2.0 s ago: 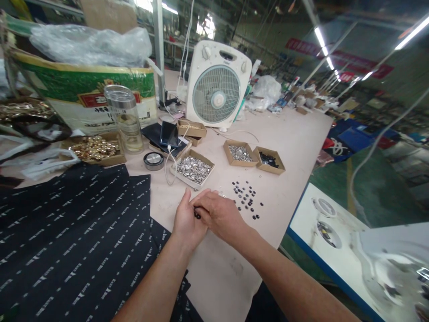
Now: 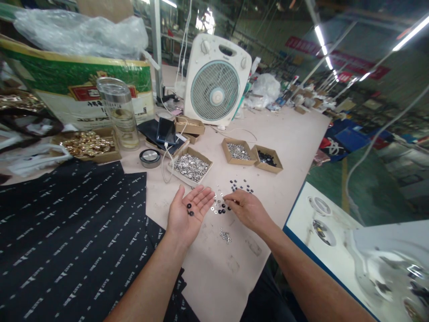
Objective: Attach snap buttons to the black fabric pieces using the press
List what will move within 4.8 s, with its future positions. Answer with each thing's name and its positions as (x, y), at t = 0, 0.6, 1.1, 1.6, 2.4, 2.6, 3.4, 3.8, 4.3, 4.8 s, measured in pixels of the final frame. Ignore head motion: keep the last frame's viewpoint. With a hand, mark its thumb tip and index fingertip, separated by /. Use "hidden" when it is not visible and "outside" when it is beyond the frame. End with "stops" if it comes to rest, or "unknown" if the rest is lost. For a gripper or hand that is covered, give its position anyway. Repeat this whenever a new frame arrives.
black snap button: (189, 206) (189, 206) (188, 206) (191, 209) (218, 198) (216, 204) (216, 206) hidden hidden hidden
black snap button: (192, 214) (191, 214) (191, 214) (194, 213) (190, 213) (190, 212) (191, 212) (190, 211) (190, 212) (203, 206)
right hand: (228, 201)/(222, 202) (222, 205)/(221, 207) (223, 204)/(223, 208) (196, 207)/(190, 206) (221, 198)/(218, 201) (219, 203)/(219, 209) (220, 203)/(221, 207) (198, 213)/(191, 210) (195, 215)/(187, 216) (208, 203)/(205, 206)

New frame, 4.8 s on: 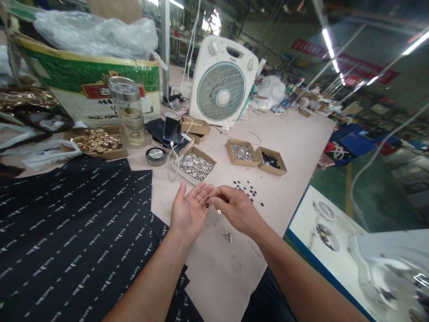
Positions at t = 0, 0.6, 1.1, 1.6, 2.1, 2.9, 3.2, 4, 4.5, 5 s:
black snap button: (207, 205) (240, 240) (240, 240) (247, 274) (250, 285) (216, 204) (216, 207) stops
right hand: (212, 202)/(210, 205) (223, 207)/(222, 212) (225, 207)/(224, 211) (253, 280)/(245, 273) (261, 298)/(250, 288) (219, 203)/(221, 210) (221, 205)/(222, 211) (223, 198)/(221, 201) (217, 193)/(218, 196) (229, 196)/(228, 199)

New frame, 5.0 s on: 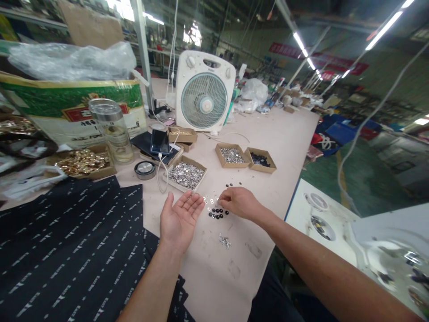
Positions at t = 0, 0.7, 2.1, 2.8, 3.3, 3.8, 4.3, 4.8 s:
right hand: (221, 201)/(221, 203) (222, 204)/(221, 207) (245, 226)/(242, 229) (244, 223)/(241, 227) (246, 226)/(241, 228) (244, 223)/(243, 229) (244, 214)/(241, 217) (223, 203)/(223, 205)

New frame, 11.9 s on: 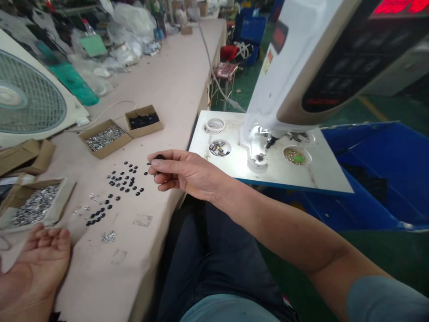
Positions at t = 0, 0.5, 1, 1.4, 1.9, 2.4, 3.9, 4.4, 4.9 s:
handful of black snap buttons: (160, 159) (185, 183) (190, 180) (158, 200) outside outside (20, 259) (20, 258) (17, 259)
right hand: (151, 164)/(150, 159) (182, 186)/(178, 182) (186, 185)/(185, 180) (152, 203)/(153, 197) outside outside unknown

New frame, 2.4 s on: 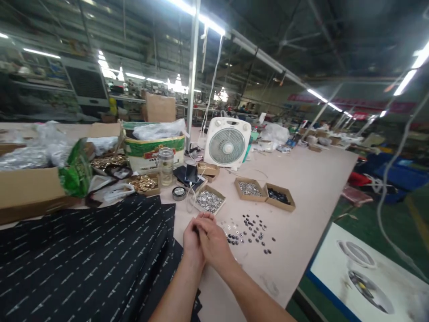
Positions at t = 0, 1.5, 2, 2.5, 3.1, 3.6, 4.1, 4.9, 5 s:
black snap button: hidden hidden (211, 248) (211, 248) (211, 248) (239, 231) (239, 231) hidden hidden
left hand: (199, 217)/(203, 214) (199, 220)/(204, 215) (198, 220)/(203, 216) (190, 220)/(201, 214) (191, 216)/(199, 211) (196, 219)/(204, 214) stops

